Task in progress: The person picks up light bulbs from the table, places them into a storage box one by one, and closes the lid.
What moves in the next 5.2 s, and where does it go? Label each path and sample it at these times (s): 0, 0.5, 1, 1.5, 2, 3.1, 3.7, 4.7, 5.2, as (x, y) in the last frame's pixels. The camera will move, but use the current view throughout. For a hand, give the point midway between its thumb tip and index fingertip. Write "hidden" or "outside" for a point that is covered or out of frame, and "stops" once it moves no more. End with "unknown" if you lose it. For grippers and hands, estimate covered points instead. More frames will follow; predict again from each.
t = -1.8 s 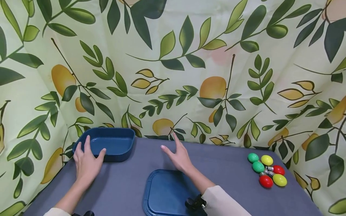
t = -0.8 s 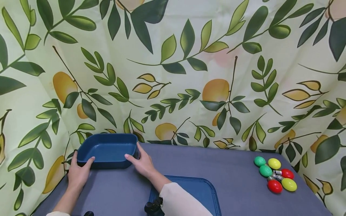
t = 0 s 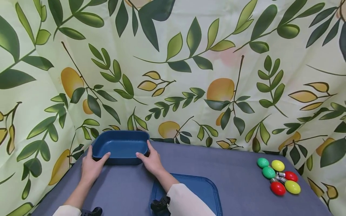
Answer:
blue storage box: (121, 148) (134, 148) (147, 148) (161, 148) (176, 149) (189, 150) stops
blue box lid: (189, 194) (189, 194) (189, 194) (189, 194) (189, 194) (189, 194) (187, 192) (186, 188) (186, 188)
left hand: (98, 150) (114, 150) (128, 150) (142, 149) (159, 149) (166, 159) (165, 163) (169, 156) (169, 142)
right hand: (143, 147) (157, 148) (170, 149) (184, 149) (200, 151) (214, 160) (212, 166) (212, 162) (213, 161)

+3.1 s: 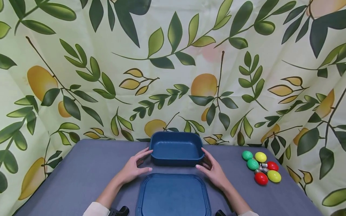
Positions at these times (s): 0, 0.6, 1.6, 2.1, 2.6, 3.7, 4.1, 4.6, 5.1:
blue box lid: (174, 197) (174, 193) (175, 187) stops
red light bulb: (261, 178) (261, 178) (261, 178) (261, 178) (261, 178) (261, 178) (261, 178) (258, 175) (254, 173)
left hand: (153, 160) (153, 164) (156, 157) (155, 142) (156, 145) stops
right hand: (201, 157) (200, 163) (199, 159) (200, 158) (201, 158) (255, 159) (264, 169) (258, 172) (254, 172)

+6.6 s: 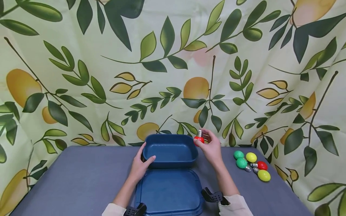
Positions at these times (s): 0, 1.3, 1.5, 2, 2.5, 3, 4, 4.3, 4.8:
red light bulb: (199, 139) (190, 145) (188, 147) (188, 149) (187, 150) (186, 151) (171, 157) stops
right hand: (200, 135) (190, 142) (190, 144) (190, 146) (190, 147) (190, 148) (198, 140) (206, 141) (222, 151)

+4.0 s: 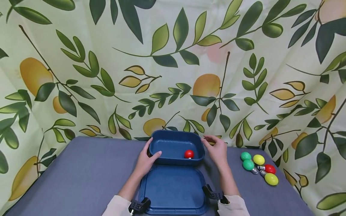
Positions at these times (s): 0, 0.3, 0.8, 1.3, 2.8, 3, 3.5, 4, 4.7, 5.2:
right hand: (205, 139) (213, 140) (230, 152) (259, 164) (270, 178) (267, 179) (279, 179) (274, 177) (272, 180) (267, 181)

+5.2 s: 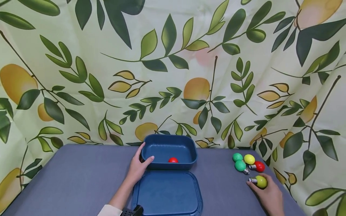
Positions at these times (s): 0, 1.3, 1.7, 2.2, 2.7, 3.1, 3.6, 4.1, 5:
yellow light bulb: (260, 181) (259, 181) (257, 182) (254, 180) (241, 174) (225, 165) (207, 155) (194, 151) (189, 150)
right hand: (259, 181) (257, 175) (261, 173) (257, 173) (242, 167) (226, 158) (208, 150) (196, 146) (190, 147)

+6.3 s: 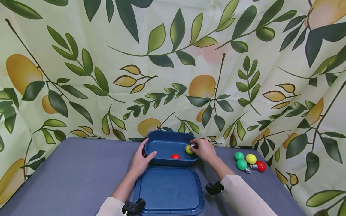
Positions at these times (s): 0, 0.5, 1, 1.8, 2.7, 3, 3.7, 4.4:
yellow light bulb: (190, 149) (189, 156) stops
green light bulb: (242, 165) (242, 165) (242, 165) hidden (242, 165) (241, 166) (234, 165) (226, 166)
right hand: (191, 147) (199, 146) (212, 147) (226, 153) (241, 161) (241, 163) (235, 163) (225, 165)

